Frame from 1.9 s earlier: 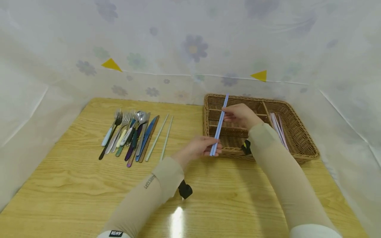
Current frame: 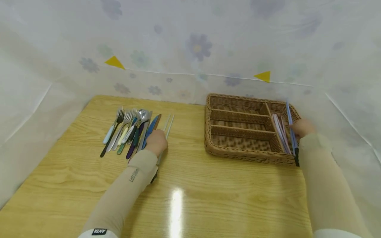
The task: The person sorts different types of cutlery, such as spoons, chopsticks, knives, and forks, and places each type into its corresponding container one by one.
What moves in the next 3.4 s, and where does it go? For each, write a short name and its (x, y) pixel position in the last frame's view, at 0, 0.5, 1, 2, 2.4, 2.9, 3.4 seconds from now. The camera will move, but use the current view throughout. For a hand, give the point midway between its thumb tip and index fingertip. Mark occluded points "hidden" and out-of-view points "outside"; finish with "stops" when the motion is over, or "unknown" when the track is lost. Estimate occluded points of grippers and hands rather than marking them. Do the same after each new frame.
pair of pale green chopsticks: (165, 135) (165, 135) (162, 140) (179, 131) (196, 131) (210, 135) (216, 131)
left hand: (165, 141) (165, 141) (164, 142) (183, 129) (200, 130) (214, 136) (215, 145)

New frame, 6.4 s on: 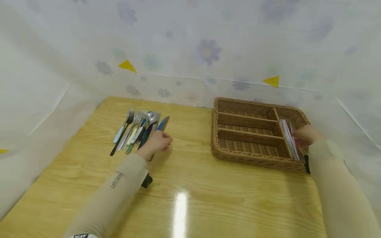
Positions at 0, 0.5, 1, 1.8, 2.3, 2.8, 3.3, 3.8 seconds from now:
white-handled spoon: (142, 128) (142, 127) (143, 127) (138, 117) (166, 118) (202, 129) (218, 135) hidden
left hand: (173, 139) (137, 136) (139, 134) (131, 127) (154, 124) (187, 132) (203, 136) unknown

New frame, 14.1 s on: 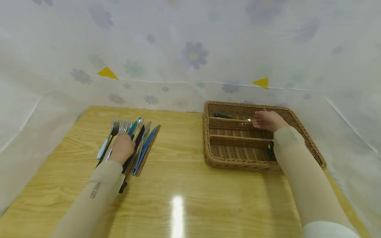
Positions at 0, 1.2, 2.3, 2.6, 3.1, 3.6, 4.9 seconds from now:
small black-handled spoon: (134, 132) (200, 141) (243, 115) (240, 117) hidden hidden hidden
left hand: (134, 146) (192, 149) (171, 156) (172, 156) (169, 155) (125, 147) unknown
right hand: (257, 113) (218, 130) (261, 112) (257, 114) (254, 114) (257, 115) unknown

